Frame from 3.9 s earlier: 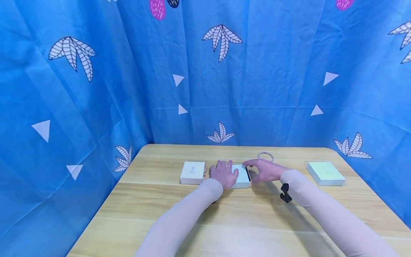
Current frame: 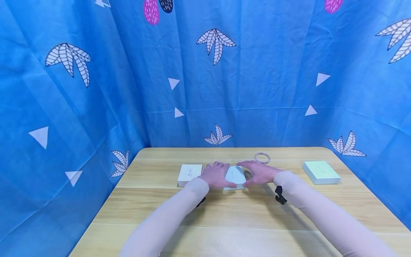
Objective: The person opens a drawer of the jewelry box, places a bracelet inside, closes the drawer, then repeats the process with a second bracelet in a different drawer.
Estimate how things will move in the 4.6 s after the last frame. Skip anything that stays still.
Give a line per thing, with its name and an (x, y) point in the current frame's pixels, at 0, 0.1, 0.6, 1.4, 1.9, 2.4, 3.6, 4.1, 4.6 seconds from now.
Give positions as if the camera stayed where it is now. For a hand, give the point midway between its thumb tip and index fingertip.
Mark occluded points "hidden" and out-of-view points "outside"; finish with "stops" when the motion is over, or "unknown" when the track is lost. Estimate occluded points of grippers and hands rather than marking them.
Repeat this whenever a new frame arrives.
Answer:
mint green jewelry box with sliding drawer: (234, 178) (234, 178) (233, 178) (226, 176) (221, 175) (218, 176) (214, 176) stops
left hand: (231, 175) (231, 176) (230, 176) (221, 175) (216, 174) (213, 175) (209, 176) stops
right hand: (238, 176) (238, 176) (238, 175) (229, 174) (224, 174) (221, 174) (216, 175) stops

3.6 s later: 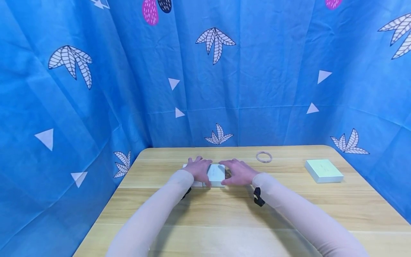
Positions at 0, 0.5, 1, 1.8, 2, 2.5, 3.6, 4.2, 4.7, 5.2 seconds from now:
left hand: (210, 175) (209, 174) (208, 174) (213, 171) (214, 170) (215, 163) stops
right hand: (217, 174) (217, 174) (217, 174) (217, 173) (217, 173) (217, 173) (217, 173) (222, 173) (236, 173) (255, 173)

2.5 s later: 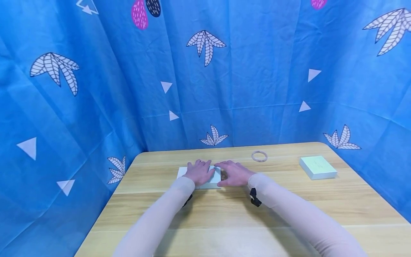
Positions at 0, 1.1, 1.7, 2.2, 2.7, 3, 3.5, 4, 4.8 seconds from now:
right hand: (213, 175) (213, 175) (218, 175) (232, 175) (251, 174) (261, 172) (276, 170) (287, 168) (299, 168)

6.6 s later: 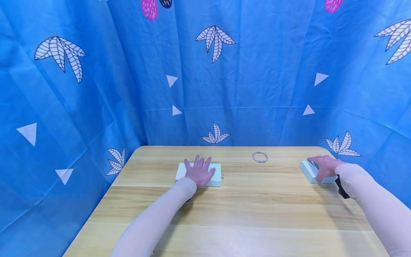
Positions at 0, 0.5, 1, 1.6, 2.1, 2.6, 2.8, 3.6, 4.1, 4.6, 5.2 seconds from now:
mint green jewelry box with sliding drawer: (317, 171) (318, 172) (317, 172) (316, 172) (310, 172) (304, 172) (301, 171) (293, 172) (289, 172) (284, 173) (276, 174)
right hand: (312, 171) (312, 171) (311, 171) (307, 170) (301, 170) (294, 170) (292, 170) (283, 170) (280, 171) (274, 172) (267, 173)

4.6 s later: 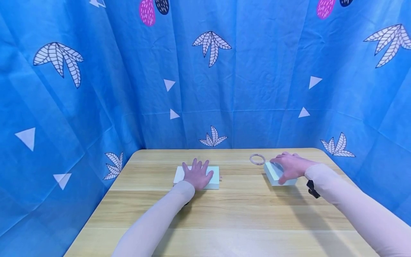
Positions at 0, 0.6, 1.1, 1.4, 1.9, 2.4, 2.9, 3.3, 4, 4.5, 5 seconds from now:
mint green jewelry box with sliding drawer: (280, 173) (273, 175) (265, 176) (259, 176) (253, 176) (247, 176) (243, 178) stops
right hand: (271, 173) (264, 174) (256, 175) (251, 175) (244, 175) (238, 176) (234, 179) (233, 179) (237, 178) (244, 177) (252, 179)

